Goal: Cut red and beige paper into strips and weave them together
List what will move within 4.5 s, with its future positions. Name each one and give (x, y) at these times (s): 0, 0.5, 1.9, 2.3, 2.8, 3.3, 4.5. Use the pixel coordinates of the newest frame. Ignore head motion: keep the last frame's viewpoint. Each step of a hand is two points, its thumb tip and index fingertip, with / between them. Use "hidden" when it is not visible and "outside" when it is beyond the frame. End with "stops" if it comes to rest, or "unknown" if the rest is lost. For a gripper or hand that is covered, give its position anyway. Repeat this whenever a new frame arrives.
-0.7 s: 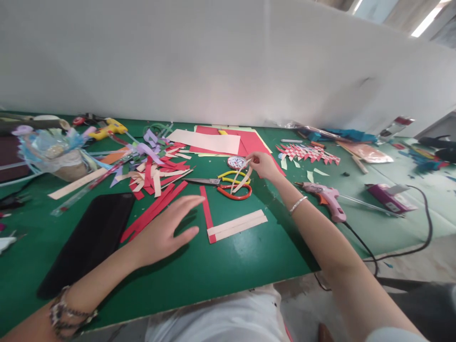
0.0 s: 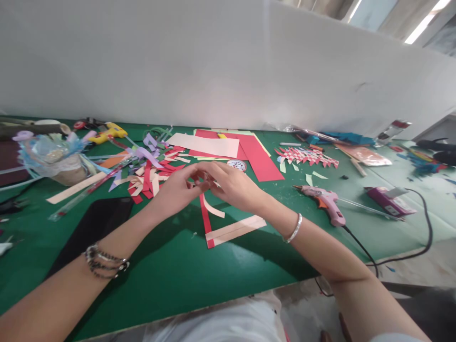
bunch of beige paper strips: (206, 200) (223, 190) (227, 194) (227, 196) (228, 195) (228, 194) (225, 200)
left hand: (212, 182)/(214, 174) (211, 178)/(216, 172) (208, 203)/(200, 192) (207, 202)/(201, 199) (208, 198)/(207, 189) (209, 195)/(207, 191) (211, 197)/(207, 178)
right hand: (214, 184)/(195, 174) (213, 180)/(210, 182) (222, 189)/(223, 191) (221, 190)/(223, 191) (224, 188)/(226, 192) (225, 191)/(226, 196) (224, 195)/(226, 202)

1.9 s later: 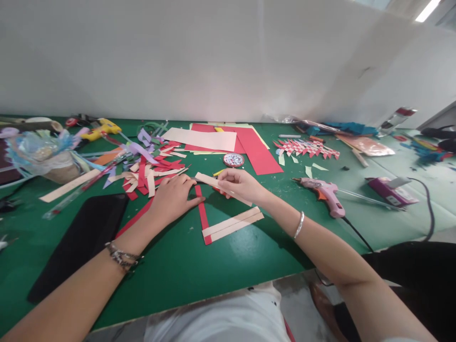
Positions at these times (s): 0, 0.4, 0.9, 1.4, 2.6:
left hand: (203, 198)/(196, 187) (203, 197)/(197, 194) (203, 193)/(202, 183) (203, 190)/(202, 186) (206, 192)/(202, 173)
right hand: (217, 183)/(218, 185) (217, 185)/(218, 186) (220, 183)/(221, 186) (221, 186)/(222, 191) (219, 189)/(221, 197)

